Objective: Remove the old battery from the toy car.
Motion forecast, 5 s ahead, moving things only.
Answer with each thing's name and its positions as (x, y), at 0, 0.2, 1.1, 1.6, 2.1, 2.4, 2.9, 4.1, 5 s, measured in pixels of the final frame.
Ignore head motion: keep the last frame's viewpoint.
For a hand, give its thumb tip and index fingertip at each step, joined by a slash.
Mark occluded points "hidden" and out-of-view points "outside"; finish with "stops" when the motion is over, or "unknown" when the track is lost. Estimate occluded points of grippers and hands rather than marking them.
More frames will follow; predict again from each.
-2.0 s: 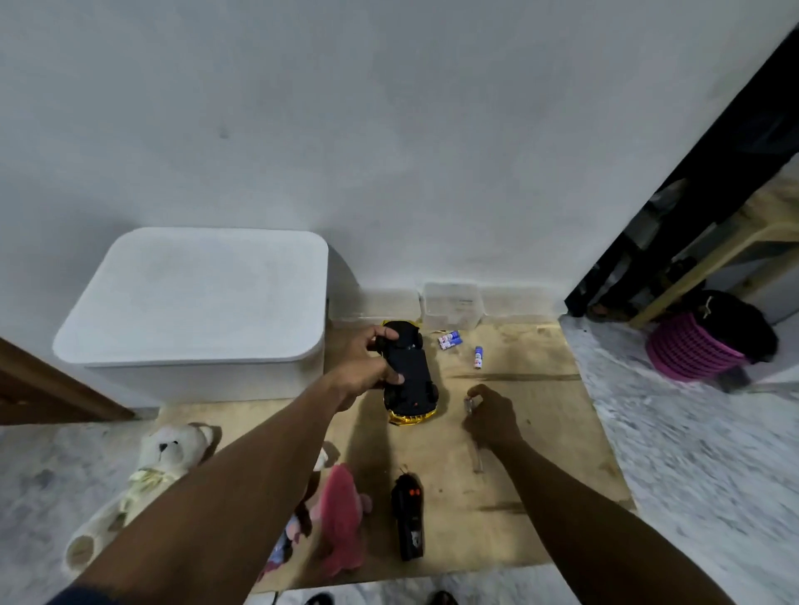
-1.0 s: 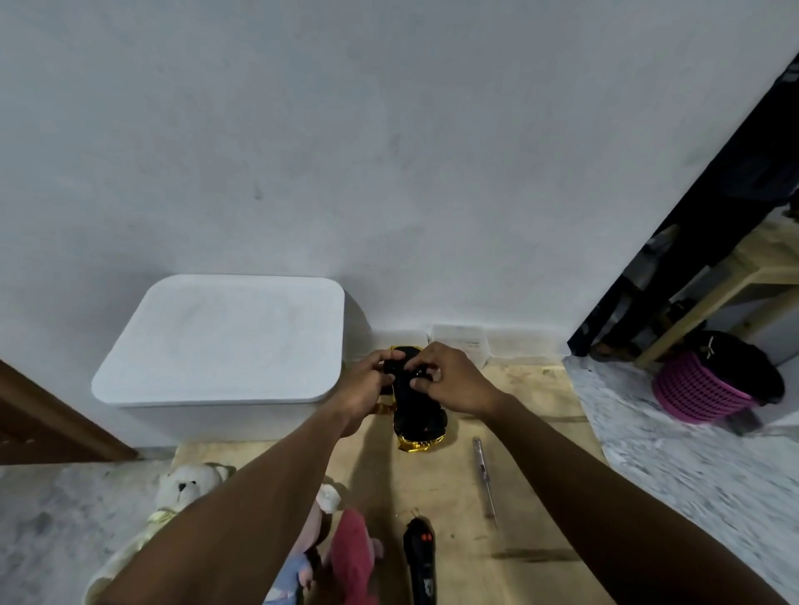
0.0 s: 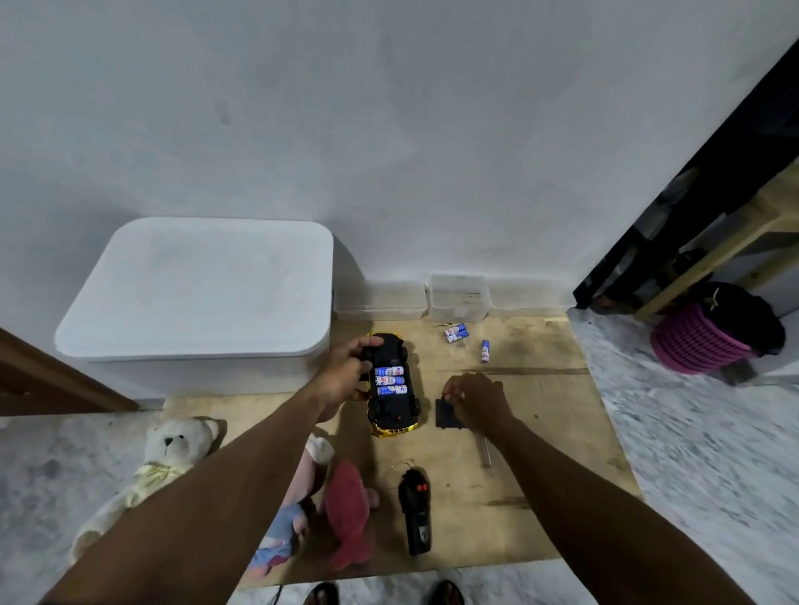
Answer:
black and yellow toy car: (391, 384) (394, 385) (423, 353) (417, 338) (409, 325) (418, 327) (418, 343) (405, 318) (408, 316)
blue and white battery: (390, 371) (391, 370) (416, 344) (412, 332) (408, 316) (435, 296) (444, 319) hidden hidden
blue and white battery: (391, 380) (392, 380) (425, 351) (421, 339) (416, 330) (418, 327) (416, 343) (409, 309) (430, 291)
blue and white battery: (392, 390) (395, 388) (433, 357) (428, 345) (428, 336) (427, 330) (423, 351) (408, 320) (411, 317)
left hand: (363, 369)/(385, 345) (365, 367)/(386, 346) (394, 334)/(409, 311) (390, 325)/(401, 298) (383, 315)/(392, 288) (385, 311)/(396, 287) (395, 304)/(396, 292) (393, 330)/(404, 289) (393, 330)/(401, 287)
right hand: (453, 395)/(447, 398) (444, 386)/(440, 381) (434, 333)/(423, 326) (428, 325)/(416, 318) (408, 316)/(413, 305) (437, 289)/(441, 278) (420, 325)/(419, 318) (421, 316)/(399, 295) (417, 303)/(414, 291)

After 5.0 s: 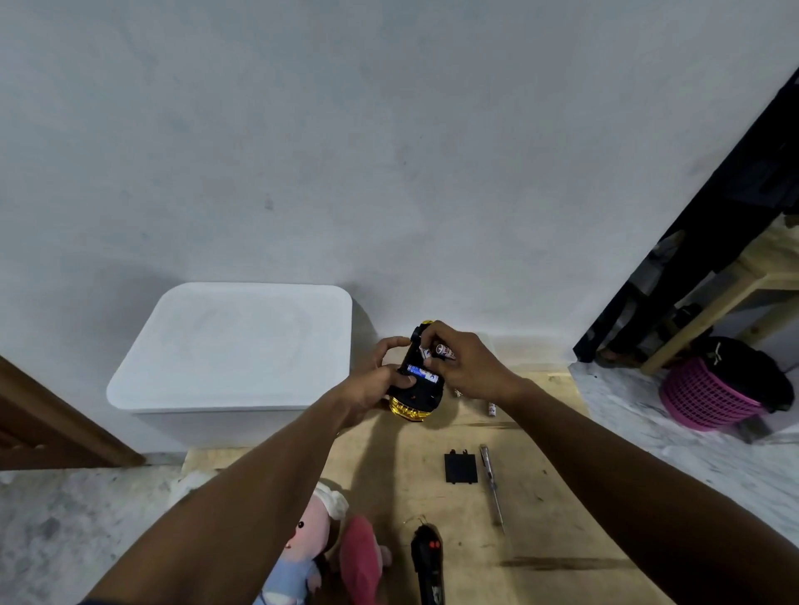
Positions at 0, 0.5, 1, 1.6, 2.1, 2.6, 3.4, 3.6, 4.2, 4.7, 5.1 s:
black and yellow toy car: (421, 372) (421, 374) (420, 363) (423, 352) (417, 346) (410, 342) (416, 349) (416, 368) (421, 453) (415, 453) (419, 468)
blue and white battery: hidden (466, 337) (460, 347) (469, 355) (461, 356) (464, 353) (470, 347) (495, 364) (472, 402) hidden hidden
blue and white battery: (441, 349) (444, 337) (453, 333) hidden hidden hidden hidden (490, 352) hidden hidden hidden
blue and white battery: (423, 373) (426, 376) (424, 365) (432, 358) (428, 351) (417, 350) (428, 347) (470, 335) hidden hidden hidden
left hand: (408, 385)/(414, 346) (410, 387)/(415, 323) (421, 371)/(420, 332) (419, 349)/(423, 319) (410, 343)/(422, 320) (401, 340)/(409, 312) (400, 348)/(416, 321) (399, 367)/(411, 335) (401, 449)/(415, 419) (406, 431)/(408, 402) (472, 374)/(476, 353)
right hand: (429, 360)/(426, 349) (442, 337)/(445, 323) (458, 332)/(439, 326) (449, 360)/(444, 352) (440, 352)/(437, 341) (424, 345)/(428, 343) (435, 338)/(441, 336) (474, 323)/(471, 332) (452, 381)/(453, 386) (468, 382)/(472, 393) (544, 377)/(548, 384)

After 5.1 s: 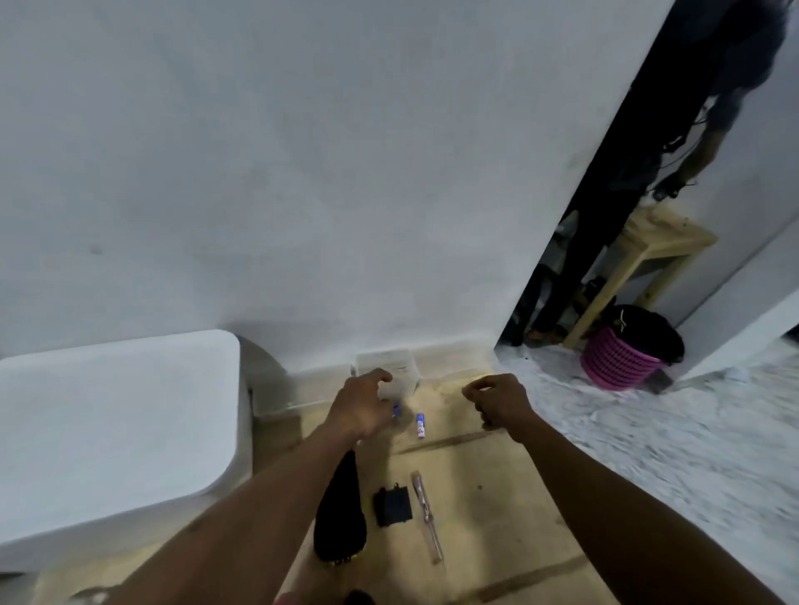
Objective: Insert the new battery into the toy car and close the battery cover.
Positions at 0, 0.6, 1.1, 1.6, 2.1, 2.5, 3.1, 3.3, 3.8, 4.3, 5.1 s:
clear plastic lidded box: (454, 363) (466, 352) (463, 352) (468, 348) (470, 339) (470, 342) (466, 357) (465, 357) (461, 355) (457, 362) (457, 362)
left hand: (389, 405)/(392, 378) (450, 372)/(441, 354) (449, 370)/(442, 359) (449, 365)/(441, 355) (446, 336)/(452, 330) (446, 345)/(450, 338) (446, 375)/(444, 363) (442, 378)/(443, 367) (437, 373)/(438, 362) (336, 442)/(327, 408) (324, 464)/(323, 469)
right hand: (465, 391)/(470, 398) (476, 373)/(476, 349) (493, 377)/(487, 364) (478, 365)/(479, 335) (446, 366)/(447, 365) (456, 359)/(447, 356) (483, 375)/(474, 357) (484, 379)/(479, 362) (480, 372)/(475, 358) (436, 428)/(427, 414) (416, 423)/(421, 404)

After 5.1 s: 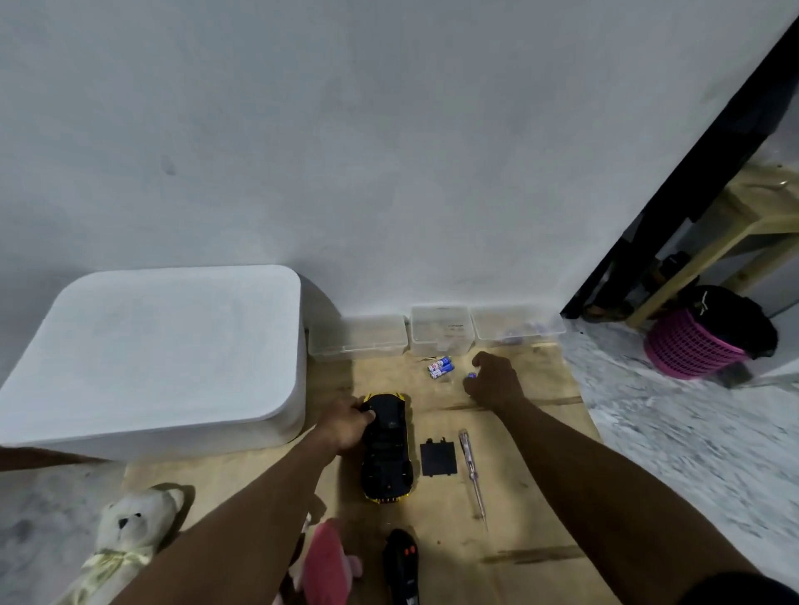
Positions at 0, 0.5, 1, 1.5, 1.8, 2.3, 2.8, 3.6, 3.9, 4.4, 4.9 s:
black and yellow toy car: (386, 447) (386, 436) (380, 430) (388, 419) (394, 388) (398, 335) (389, 346) (398, 349) (397, 353) (393, 355) (379, 339)
blue and white battery: (439, 364) (439, 364) (442, 379) (450, 387) (443, 351) (400, 315) (382, 327) (391, 327) (388, 327) (384, 328) (375, 321)
blue and white battery: (442, 371) (442, 371) (445, 366) (449, 360) (452, 356) (430, 308) (425, 307) (416, 305) (405, 318) (388, 338) (379, 331)
blue and white battery: (472, 377) hidden hidden hidden hidden (413, 329) (424, 320) (445, 304) (438, 306) (427, 308) (417, 310)
left hand: (373, 410)/(371, 414) (376, 391)/(381, 395) (365, 404)/(369, 373) (363, 392)/(377, 370) (370, 361)/(384, 338) (369, 307)/(382, 282) (363, 318)/(374, 290) (367, 317)/(379, 293) (367, 314)/(383, 292) (362, 320)/(376, 294) (346, 314)/(356, 288)
right hand: (466, 382)/(473, 364) (455, 374)/(456, 378) (443, 386)/(439, 369) (444, 394)/(447, 386) (437, 334)/(444, 337) (405, 300)/(421, 303) (392, 313)/(398, 324) (401, 320)/(417, 298) (391, 341)/(377, 330) (397, 342)/(376, 334) (410, 309)/(395, 276)

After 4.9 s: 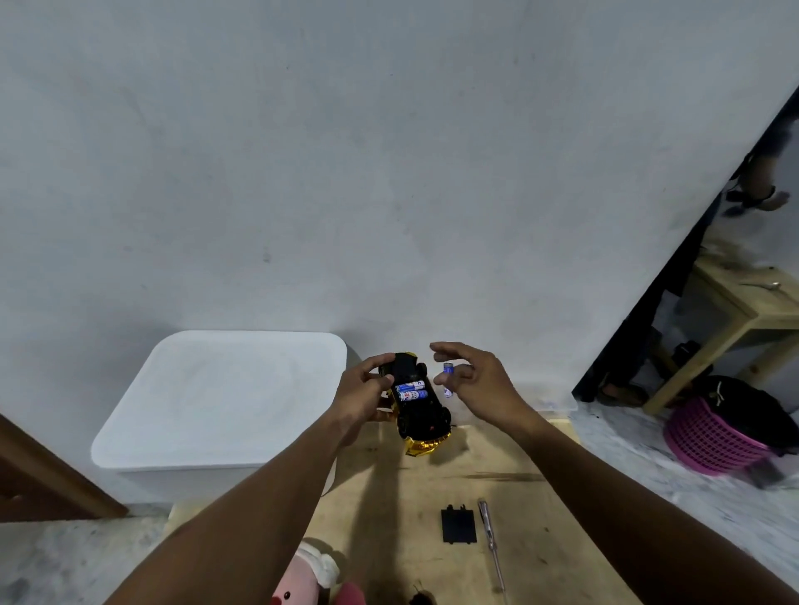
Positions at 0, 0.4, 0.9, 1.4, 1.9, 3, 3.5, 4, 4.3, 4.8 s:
blue and white battery: (448, 379) (430, 383) (420, 393) (442, 373) (438, 373) (410, 402) (412, 393) (421, 398) (417, 403) (412, 393)
left hand: (388, 378)/(398, 357) (392, 378)/(401, 357) (384, 377)/(392, 356) (379, 379)/(388, 356) (380, 379)/(389, 356) (384, 377)/(392, 352) (405, 385)/(401, 344) (407, 383)/(411, 344) (401, 387)/(410, 346) (403, 380)/(405, 342)
right hand: (443, 378)/(431, 350) (421, 382)/(435, 375) (419, 392)/(425, 375) (442, 379)/(442, 365) (435, 376)/(432, 355) (418, 396)/(428, 389) (417, 382)/(426, 369) (418, 369)/(417, 377) (416, 376)/(416, 382) (418, 387)/(415, 378)

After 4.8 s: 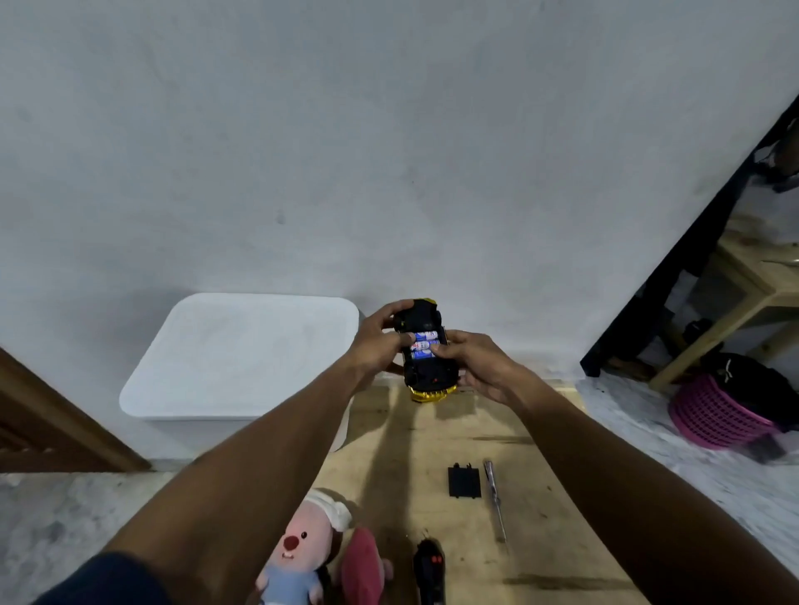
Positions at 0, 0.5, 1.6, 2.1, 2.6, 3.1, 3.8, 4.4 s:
black and yellow toy car: (426, 349) (426, 365) (421, 349) (422, 320) (422, 325) (424, 325) (424, 332) (420, 332)
black battery cover: (464, 482) (464, 482) (461, 418) (434, 304) (425, 317) (427, 316) (426, 322) (420, 327)
blue and white battery: (426, 336) (424, 351) (419, 336) (408, 308) hidden hidden hidden hidden
blue and white battery: (424, 346) (425, 360) (421, 345) (408, 317) hidden hidden hidden hidden
blue and white battery: (423, 354) (425, 370) (423, 355) (421, 328) hidden hidden hidden hidden
left hand: (415, 340)/(417, 304) (413, 369)/(417, 321) (404, 348)/(412, 304) (396, 297)/(417, 272) (397, 298)/(416, 276) (398, 297)/(416, 276) (406, 307)/(417, 283) (410, 313)/(413, 281)
right hand: (429, 349)/(426, 340) (432, 366)/(429, 355) (470, 416)/(470, 411) (446, 289)/(436, 289) (429, 297)/(420, 299) (432, 295)/(424, 298) (434, 305)/(428, 305) (423, 310)/(415, 305)

